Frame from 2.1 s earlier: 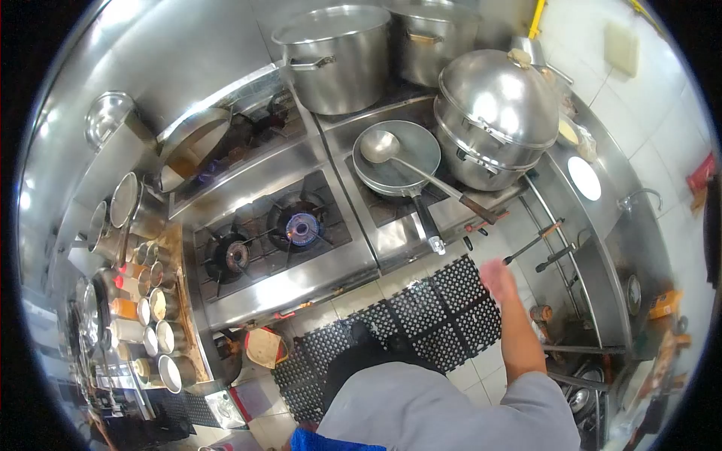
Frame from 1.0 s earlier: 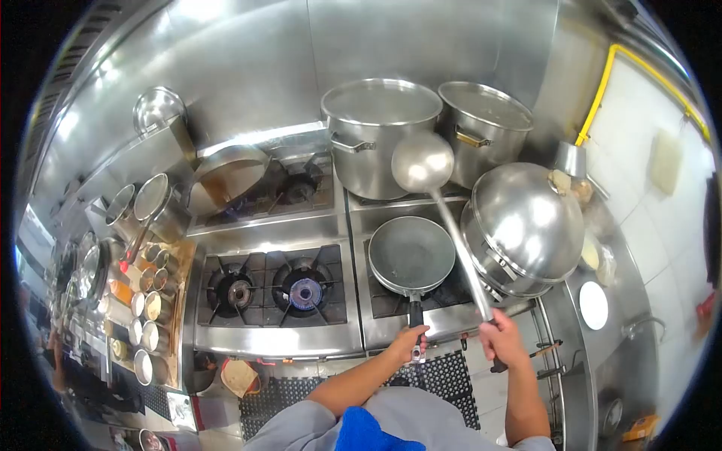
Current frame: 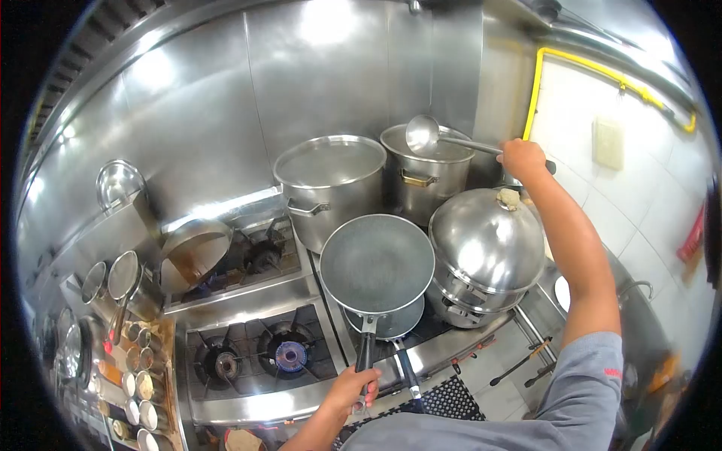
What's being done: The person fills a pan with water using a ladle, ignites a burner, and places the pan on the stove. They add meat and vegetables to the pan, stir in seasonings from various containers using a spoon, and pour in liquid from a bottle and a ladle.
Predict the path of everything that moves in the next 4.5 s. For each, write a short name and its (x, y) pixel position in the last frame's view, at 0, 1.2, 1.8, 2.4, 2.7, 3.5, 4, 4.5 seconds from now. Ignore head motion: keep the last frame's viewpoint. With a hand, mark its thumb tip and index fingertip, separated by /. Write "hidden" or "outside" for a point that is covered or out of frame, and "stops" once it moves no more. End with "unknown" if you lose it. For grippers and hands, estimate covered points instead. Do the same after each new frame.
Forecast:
long steel ladle: (465, 143) (462, 146) (478, 155) (489, 167) (486, 136) (466, 151) (470, 147) (485, 147)
gray frying pan with black handle: (377, 265) (410, 209) (416, 199) stops
left hand: (378, 370)/(368, 383) (443, 284)/(438, 300) (449, 261)/(444, 272) stops
right hand: (502, 157)/(510, 153) (508, 141)/(513, 144) (543, 149)/(544, 152) (553, 168)/(548, 155) (546, 148)/(544, 136) (507, 150)/(512, 144) (516, 144)/(522, 147) (542, 145)/(547, 149)

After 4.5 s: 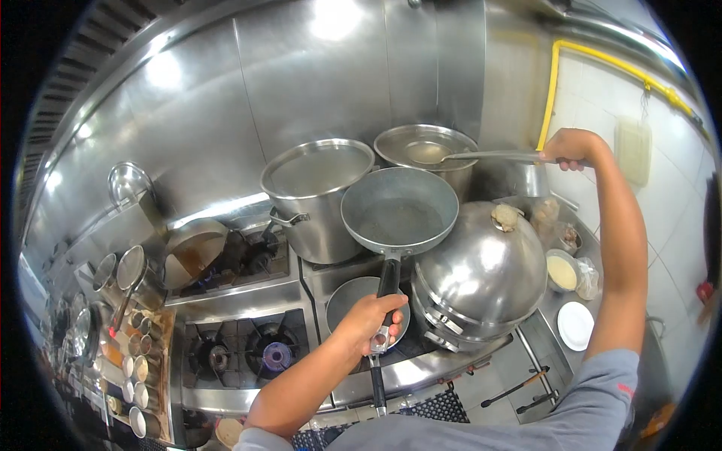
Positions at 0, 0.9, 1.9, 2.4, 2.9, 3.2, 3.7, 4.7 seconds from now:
long steel ladle: (481, 154) (481, 151) (453, 158) (462, 149) (481, 173) (485, 180) (468, 144) (447, 157)
gray frying pan with black handle: (399, 211) (398, 211) (398, 211) (398, 211) (398, 212) (398, 214) (399, 212) (353, 286)
left hand: (404, 296)/(397, 307) (402, 295)/(392, 308) (402, 295)/(393, 312) (400, 295)/(391, 313) (403, 299)/(390, 313) (401, 302)/(388, 313) (399, 304)/(389, 315) (344, 410)/(337, 411)
right hand: (544, 155)/(552, 160) (549, 166)/(549, 149) (493, 160)/(508, 162) (513, 147)/(525, 155) (551, 176)/(558, 180) (558, 192)/(561, 181) (529, 165)/(534, 154) (491, 160)/(503, 160)

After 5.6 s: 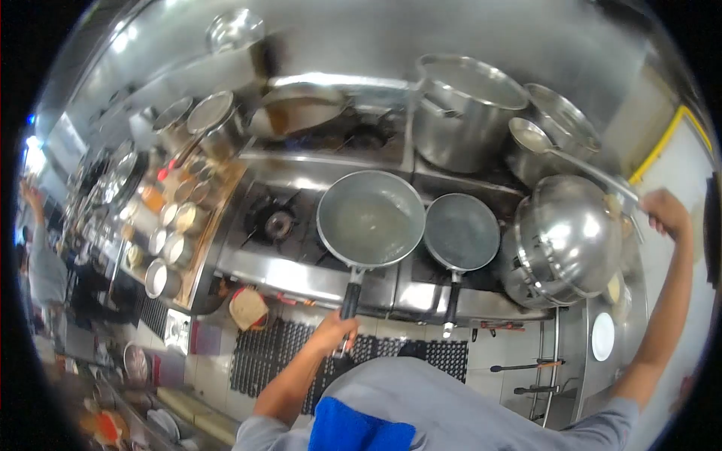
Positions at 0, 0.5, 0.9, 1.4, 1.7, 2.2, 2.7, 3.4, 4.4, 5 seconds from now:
long steel ladle: (575, 161) (438, 232) (405, 229) (403, 229) (445, 260) (454, 263) (461, 257) stops
gray frying pan with black handle: (370, 220) (346, 228) (344, 222) (346, 221) (346, 221) (346, 221) (346, 221) (340, 224) stops
left hand: (358, 321)/(354, 322) (330, 307)/(328, 306) (328, 295)/(327, 295) (310, 298)/(321, 303) (308, 298)/(312, 298) (306, 298)/(313, 299) (308, 298)/(316, 299) (302, 305)/(313, 308) (224, 428)/(230, 424) outside
right hand: (642, 200)/(647, 212) (483, 265)/(491, 268) (436, 270)/(445, 257) (416, 310)/(424, 300) (427, 300)/(425, 303) (444, 294)/(443, 303) (378, 306)/(384, 295) (315, 285)/(318, 293) (355, 311)/(350, 319) (223, 371)/(227, 372)

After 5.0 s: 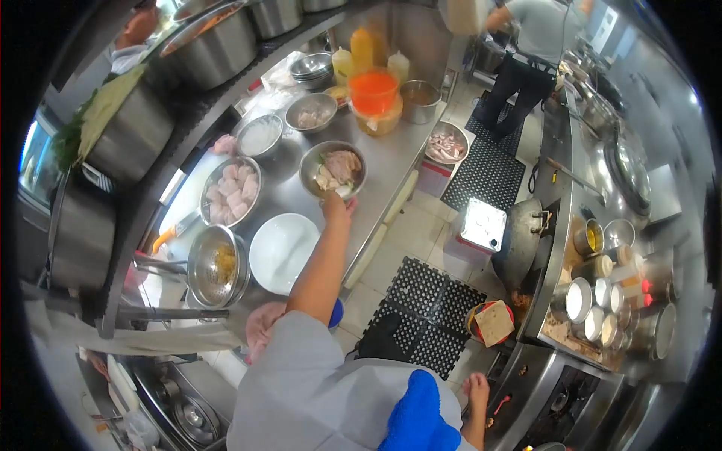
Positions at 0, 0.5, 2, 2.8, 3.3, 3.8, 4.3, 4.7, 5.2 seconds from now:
steel ingredient bowl: (333, 171) (486, 249) (545, 449) (551, 442) (545, 437) (531, 419) (529, 414) (523, 409) (526, 405)
handful of pale vegetable chunks: (325, 179) (469, 240) (535, 427) outside outside stops
green vegetable bunch with white slice: (322, 161) (486, 227) (542, 433) (540, 425) (544, 423) (532, 406) (522, 383) (518, 387) (517, 389)
left hand: (333, 185)/(335, 187) (453, 264)/(457, 249) (530, 427)/(527, 425) (534, 421)/(539, 410) (532, 422)/(537, 411) (515, 401)/(517, 389) (511, 398)/(516, 387) (503, 393)/(508, 377) (504, 391)/(508, 380)
right hand: (471, 374)/(469, 375) (476, 266)/(486, 246) (525, 434)/(533, 421) outside (512, 426)/(531, 407) (508, 406)/(525, 395) (528, 387)/(539, 379) (548, 390)/(545, 384) (546, 394)/(539, 389)

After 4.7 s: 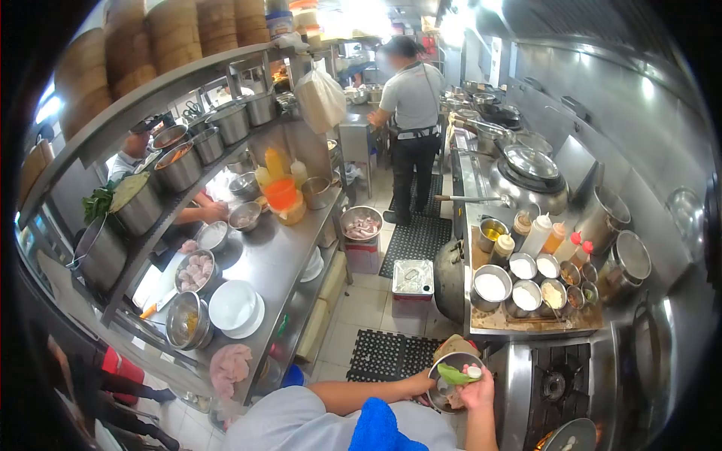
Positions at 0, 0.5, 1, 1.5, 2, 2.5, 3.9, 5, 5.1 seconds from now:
steel ingredient bowl: (456, 382) (460, 379) (458, 374) (454, 373) (457, 369) (380, 329) (359, 278) (278, 245) (278, 241)
green vegetable bunch with white slice: (458, 374) (463, 380) (567, 410) (566, 443) stops
round white vegetable slice: hidden hidden hidden hidden hidden (378, 342) hidden (409, 349) (408, 369)
left hand: (438, 382)/(443, 370) (441, 380)/(447, 373) (438, 379)/(441, 379) (434, 379)/(439, 374) (434, 377)/(436, 367) (359, 336)/(363, 326) (344, 288)/(347, 285) (282, 255)/(287, 256) (281, 252)/(284, 255)
right hand: (488, 363)/(481, 358) (493, 369)/(483, 368) (583, 418)/(582, 408) outside (488, 379)/(496, 368) (386, 345)/(381, 328) (355, 285)/(359, 275) (410, 337)/(406, 341) (412, 355)/(408, 359)

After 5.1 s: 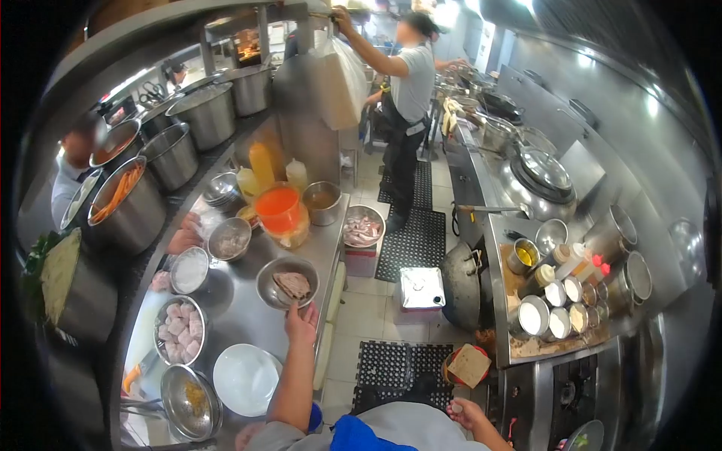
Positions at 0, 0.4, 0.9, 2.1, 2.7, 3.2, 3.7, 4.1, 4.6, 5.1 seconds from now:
long steel ladle: hidden hidden hidden hidden hidden (588, 369) (420, 314) (441, 363) (448, 332) (454, 317)
round white vegetable slice: (456, 408) (504, 424) hidden hidden hidden hidden hidden hidden hidden hidden
metal seasoning spoon: hidden hidden hidden hidden hidden hidden hidden (583, 334) (597, 320) (599, 323)
left hand: (295, 301)/(296, 299) (407, 373)/(410, 377) (478, 418)/(475, 417) (456, 419)/(451, 420) (438, 421)/(431, 419) (539, 410)/(540, 407) (427, 328)/(424, 331) (437, 362)/(438, 365) (440, 331)/(447, 342) (443, 315)/(450, 327)
right hand: (458, 395)/(453, 398) (513, 417)/(507, 418) (532, 449)/(527, 446) unknown

